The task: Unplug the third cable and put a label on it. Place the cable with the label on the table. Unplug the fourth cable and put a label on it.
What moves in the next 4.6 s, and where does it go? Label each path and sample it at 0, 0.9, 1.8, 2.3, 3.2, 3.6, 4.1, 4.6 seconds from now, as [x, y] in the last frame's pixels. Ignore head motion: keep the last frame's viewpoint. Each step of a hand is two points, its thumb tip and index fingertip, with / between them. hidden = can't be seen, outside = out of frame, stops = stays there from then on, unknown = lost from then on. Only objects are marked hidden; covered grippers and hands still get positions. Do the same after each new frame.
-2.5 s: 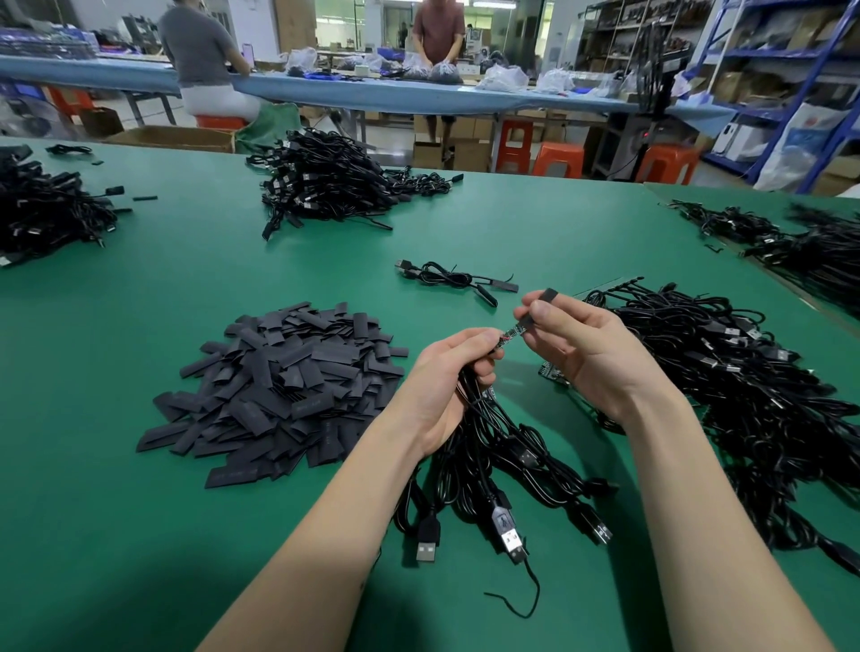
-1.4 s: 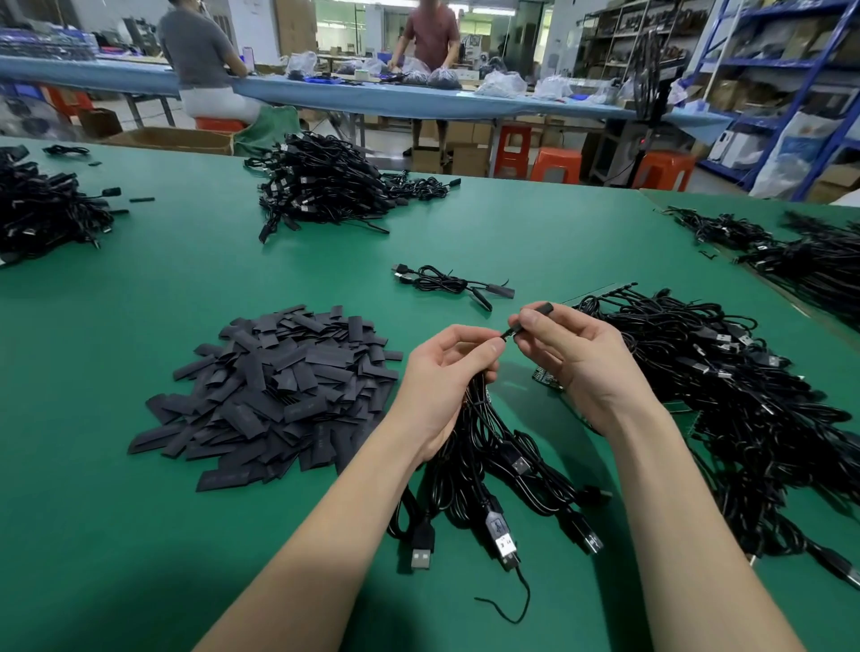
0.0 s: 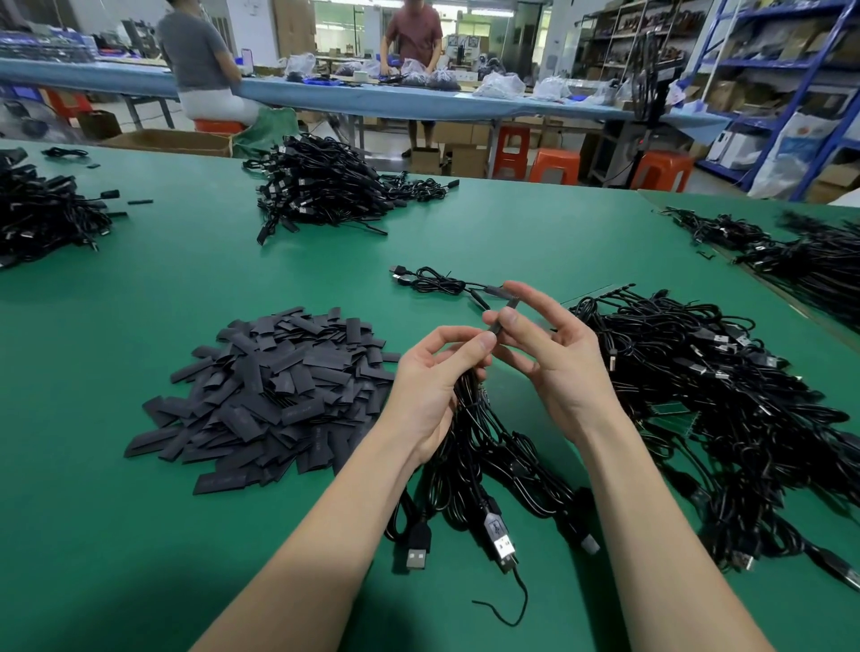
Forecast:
coiled black USB cable: [489, 428] [489, 426] [490, 280] [434, 283] [448, 288] stops
flat dark gray label sleeve: [504, 317] [500, 321] [546, 277] hidden hidden hidden hidden hidden
left hand: [493, 343]/[484, 338] [495, 346]/[486, 339] [426, 316]/[425, 353] [426, 320]/[427, 354] [434, 276]/[433, 324] [454, 288]/[444, 353] [468, 289]/[451, 354] [466, 296]/[463, 361]
right hand: [505, 313]/[503, 286] [511, 308]/[503, 292] [478, 274]/[475, 284] [439, 276]/[443, 285] [462, 354]/[464, 345] [470, 360]/[467, 353] [474, 364]/[468, 357] [475, 367]/[470, 361]

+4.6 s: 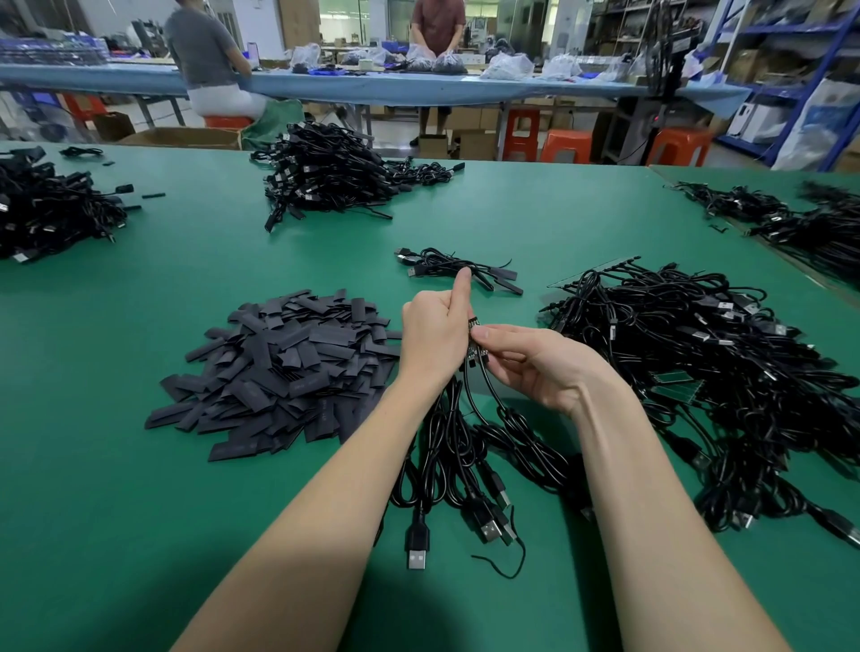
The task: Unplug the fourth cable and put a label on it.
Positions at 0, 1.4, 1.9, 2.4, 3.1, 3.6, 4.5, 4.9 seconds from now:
coiled black USB cable: [527, 446] [511, 410] [497, 429] [486, 445] [508, 426] [510, 426] [486, 439] [484, 441]
flat dark gray label sleeve: hidden hidden hidden [362, 337] [407, 268] [495, 310] [522, 280] [518, 286]
left hand: [465, 270]/[464, 334] [493, 326]/[484, 320] unknown
right hand: [473, 338]/[470, 333] [480, 289]/[483, 288] [369, 304]/[358, 300] [366, 334]/[346, 335] [417, 263]/[402, 255] [495, 310]/[490, 300] [518, 285]/[519, 273] [516, 289]/[517, 275]

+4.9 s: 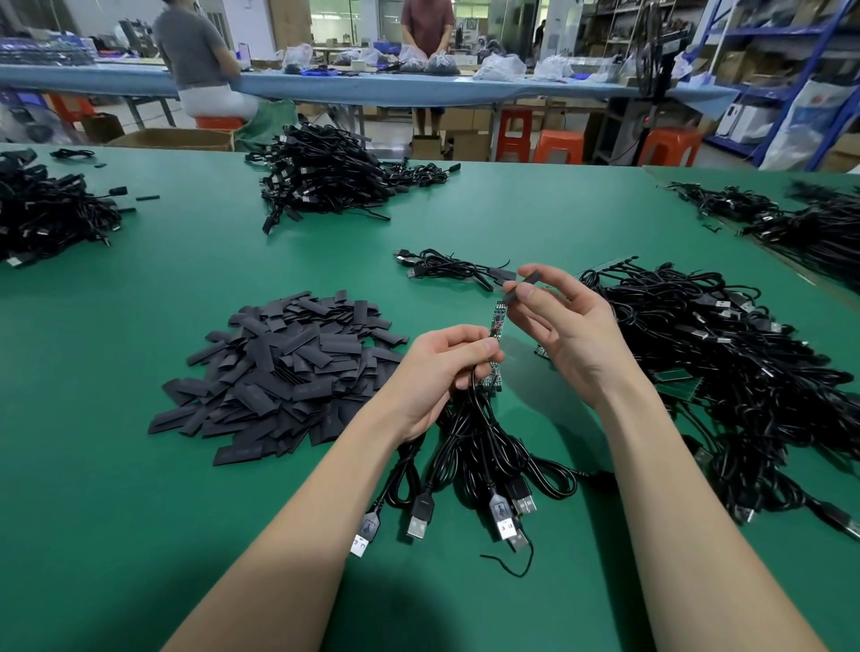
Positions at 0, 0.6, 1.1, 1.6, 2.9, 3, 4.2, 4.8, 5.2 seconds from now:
flat dark gray label sleeve: [521, 286] [520, 294] [533, 312] [533, 314] [512, 327] [512, 328] [510, 324] [503, 326] [517, 315]
left hand: [493, 346]/[496, 342] [495, 351]/[498, 351] [501, 359]/[506, 357] [497, 358]/[503, 356] [497, 357]/[494, 359] [496, 358]/[495, 359] [484, 349]/[488, 348] [481, 349]/[482, 346] [494, 329]/[484, 325]
right hand: [520, 290]/[521, 276] [520, 299]/[514, 284] [535, 311]/[515, 304] [536, 320]/[522, 305] [513, 334]/[500, 318] [512, 335]/[499, 322] [509, 334]/[501, 317] [501, 335]/[494, 320] [509, 321]/[509, 310]

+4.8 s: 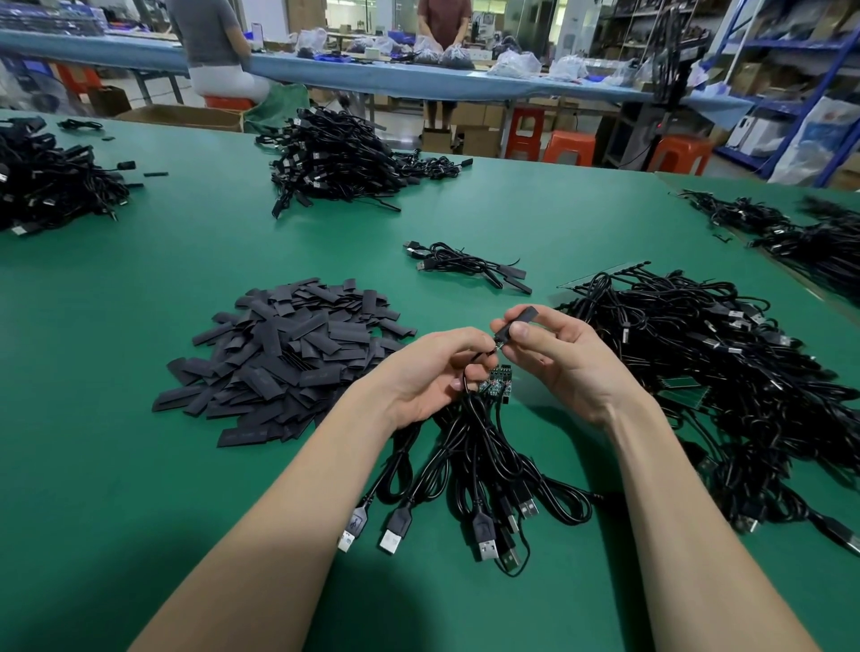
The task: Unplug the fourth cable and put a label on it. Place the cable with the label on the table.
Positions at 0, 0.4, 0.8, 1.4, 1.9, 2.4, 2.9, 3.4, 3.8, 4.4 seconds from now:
coiled black USB cable: [494, 450] [494, 426] [492, 424] [489, 424] [491, 425] [491, 423] [489, 423] [510, 358] [468, 249] [447, 267]
flat dark gray label sleeve: [516, 324] [531, 313] [531, 310] [522, 312] [512, 310] [505, 307] [500, 310] [509, 239] [532, 247] hidden
left hand: [492, 345]/[493, 343] [507, 327]/[497, 322] [505, 333]/[504, 326] [506, 338]/[496, 324] [500, 340]/[492, 329] [500, 335]/[491, 327] [498, 333]/[489, 330] [471, 282]/[475, 304] [432, 280]/[427, 308] [470, 303]/[460, 330]
right hand: [514, 333]/[508, 317] [522, 318]/[523, 308] [525, 307]/[519, 306] [513, 314]/[506, 311] [510, 305]/[505, 276] [510, 299]/[504, 277] [501, 297]/[495, 280] [504, 330]/[494, 324] [473, 240]/[473, 244] [517, 328]/[518, 337]

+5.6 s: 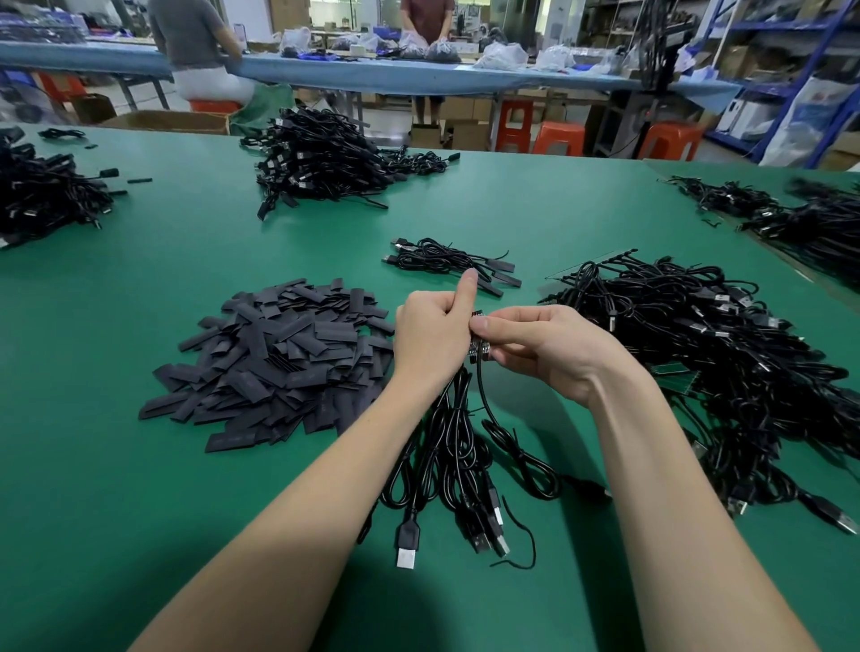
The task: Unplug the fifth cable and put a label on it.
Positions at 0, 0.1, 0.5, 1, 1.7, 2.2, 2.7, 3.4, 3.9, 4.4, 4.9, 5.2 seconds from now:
coiled black USB cable: [519, 457] [518, 457] [517, 460] [523, 462] [507, 427] [506, 429] [505, 430] [512, 430] [514, 434] stops
circuit board strip with attached USB cables: [441, 444] [440, 444] [440, 448] [443, 444] [452, 457] stops
flat dark gray label sleeve: hidden hidden hidden hidden hidden hidden hidden [531, 272] [524, 278] [536, 295] [525, 309] [532, 305]
left hand: [475, 270]/[445, 336] [476, 270]/[444, 336] [478, 275]/[444, 339] [471, 274]/[482, 327] [494, 324]/[495, 317] unknown
right hand: [472, 329]/[473, 331] [474, 330]/[471, 332] [473, 334]/[471, 333] [486, 321]/[480, 318] [494, 267]/[508, 265] unknown

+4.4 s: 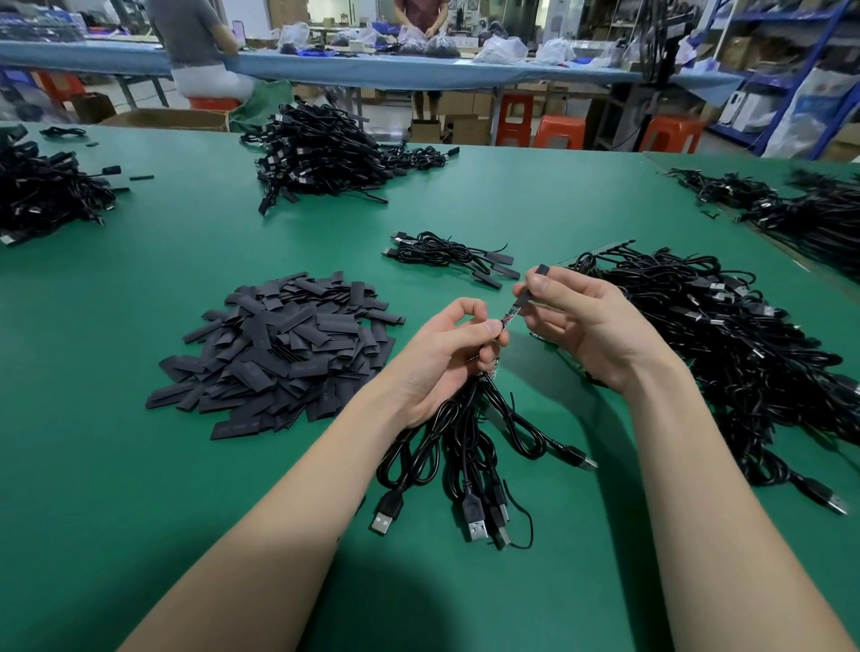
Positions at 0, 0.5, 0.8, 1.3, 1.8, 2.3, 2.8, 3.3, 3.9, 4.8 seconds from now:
coiled black USB cable: [515, 428] [514, 426] [513, 423] [511, 426] [510, 430] [509, 425] [510, 429] [504, 422] [501, 413] [464, 230]
flat dark gray label sleeve: [532, 284] [522, 298] [528, 294] [523, 298] [523, 301] [525, 300] [520, 304] [505, 297] [494, 289] [541, 205]
left hand: [498, 330]/[483, 319] [496, 329]/[479, 322] [505, 324]/[497, 311] [503, 329]/[503, 324] [506, 330]/[507, 321] [508, 328]/[506, 318] [508, 334]/[505, 323] [498, 326]/[495, 312] [490, 319]/[486, 310] [441, 299]/[457, 312]
right hand: [532, 284]/[525, 279] [518, 302]/[508, 292] [522, 292]/[517, 296] [513, 297]/[509, 304] [510, 304]/[505, 312] [520, 298]/[507, 305] [512, 304]/[501, 309] [512, 284]/[508, 265] [509, 289]/[505, 268] [472, 217]/[470, 222]

